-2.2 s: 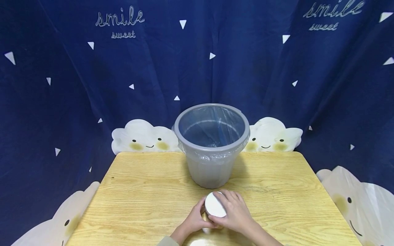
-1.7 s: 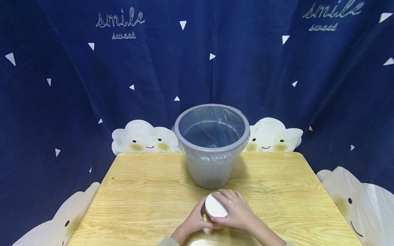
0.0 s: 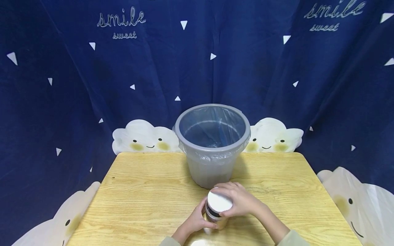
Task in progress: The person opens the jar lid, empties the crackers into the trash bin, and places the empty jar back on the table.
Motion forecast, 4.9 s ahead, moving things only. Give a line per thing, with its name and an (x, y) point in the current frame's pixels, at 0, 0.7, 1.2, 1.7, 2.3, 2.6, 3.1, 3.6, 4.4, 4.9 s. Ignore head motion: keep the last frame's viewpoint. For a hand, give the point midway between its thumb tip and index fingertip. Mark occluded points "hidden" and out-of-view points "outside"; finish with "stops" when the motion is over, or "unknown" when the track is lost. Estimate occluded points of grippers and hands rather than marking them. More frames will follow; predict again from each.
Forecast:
round silver jar lid: (220, 200) (233, 188) (244, 183) (255, 183) (269, 185) (275, 188) (280, 193) (283, 198) (282, 204) (282, 207)
right hand: (217, 202) (231, 190) (241, 185) (252, 183) (265, 184) (270, 187) (277, 191) (279, 195) (279, 201) (278, 203)

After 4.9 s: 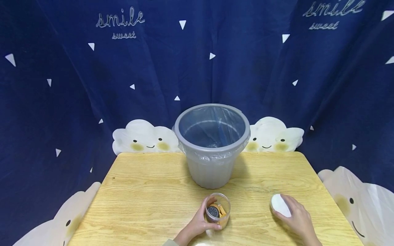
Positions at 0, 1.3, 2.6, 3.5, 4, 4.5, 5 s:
right hand: (279, 203) (275, 208) (277, 190) (275, 155) (269, 143) unknown

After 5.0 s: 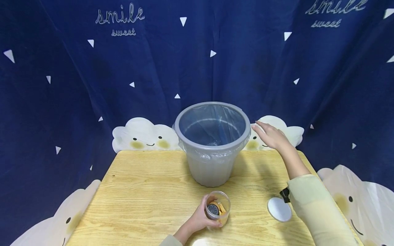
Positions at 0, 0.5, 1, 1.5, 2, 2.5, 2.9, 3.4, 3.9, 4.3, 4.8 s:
clear plastic jar: (217, 208) (218, 208) (217, 209) (217, 208) (217, 208) (217, 208) (216, 207) (214, 204) (207, 202) (199, 199) (191, 193)
bunch of dark and yellow crackers: (217, 208) (217, 208) (217, 208) (217, 208) (217, 208) (216, 208) (215, 207) (212, 204) (205, 202) (198, 199) (189, 194)
left hand: (220, 208) (220, 209) (220, 209) (220, 209) (220, 208) (220, 208) (220, 206) (216, 204) (210, 201) (203, 198) (194, 193)
right hand: (256, 123) (248, 118) (245, 116) stops

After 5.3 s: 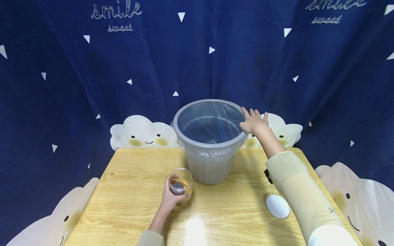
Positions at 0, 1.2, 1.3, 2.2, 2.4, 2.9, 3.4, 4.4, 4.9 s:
clear plastic jar: (180, 184) (162, 163) (161, 160) (157, 137) (158, 135) (158, 125) (159, 116) (168, 107) (177, 106)
bunch of dark and yellow crackers: (179, 186) (161, 167) (160, 164) (156, 144) (156, 141) (155, 131) (156, 123) (166, 114) (175, 111)
left hand: (184, 184) (166, 162) (164, 160) (159, 141) (160, 137) (160, 127) (162, 119) (171, 110) (180, 108)

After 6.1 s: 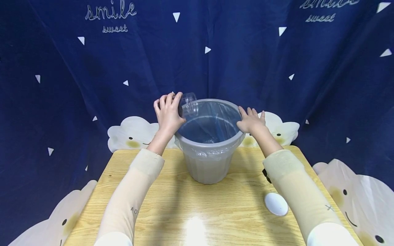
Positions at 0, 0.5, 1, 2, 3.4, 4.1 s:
clear plastic jar: (182, 106) (184, 107) (185, 108) (187, 112) stops
bunch of dark and yellow crackers: (180, 111) (187, 114) (188, 116) (191, 120) (208, 140) hidden
left hand: (185, 107) (187, 108) (188, 108) (192, 112) (197, 108) (196, 108)

